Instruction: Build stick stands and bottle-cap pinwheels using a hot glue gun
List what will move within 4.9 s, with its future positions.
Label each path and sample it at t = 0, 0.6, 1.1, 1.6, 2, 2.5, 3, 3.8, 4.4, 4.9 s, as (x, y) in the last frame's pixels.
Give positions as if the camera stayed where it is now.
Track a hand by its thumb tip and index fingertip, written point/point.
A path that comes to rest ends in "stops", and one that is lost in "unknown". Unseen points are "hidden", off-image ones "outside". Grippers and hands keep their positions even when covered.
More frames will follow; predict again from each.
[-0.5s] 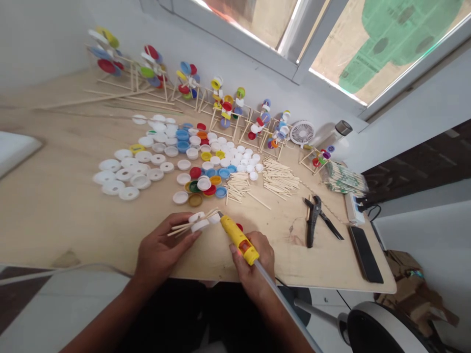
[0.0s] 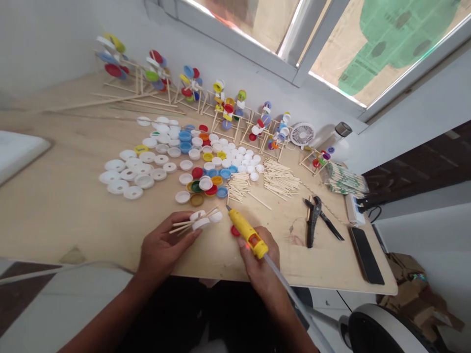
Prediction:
yellow hot glue gun: (289, 236) (334, 234) (322, 227) stops
white cap pinwheel with stick spokes: (199, 221) (200, 221) (200, 220) (195, 220) (193, 220) (198, 221) (200, 223) (201, 223) (203, 231) (205, 230)
red bottle cap: (235, 230) (235, 230) (235, 230) (235, 230) (235, 230) (239, 221) (224, 212) (218, 216) (221, 229) (223, 229)
left hand: (203, 229)/(194, 219) (206, 231)/(193, 218) (204, 229)/(191, 218) (196, 227)/(186, 219) (193, 228)/(185, 218) (198, 228)/(192, 218) (198, 231)/(195, 220) (201, 231)/(197, 221) (203, 242)/(197, 227) (203, 241)/(198, 226)

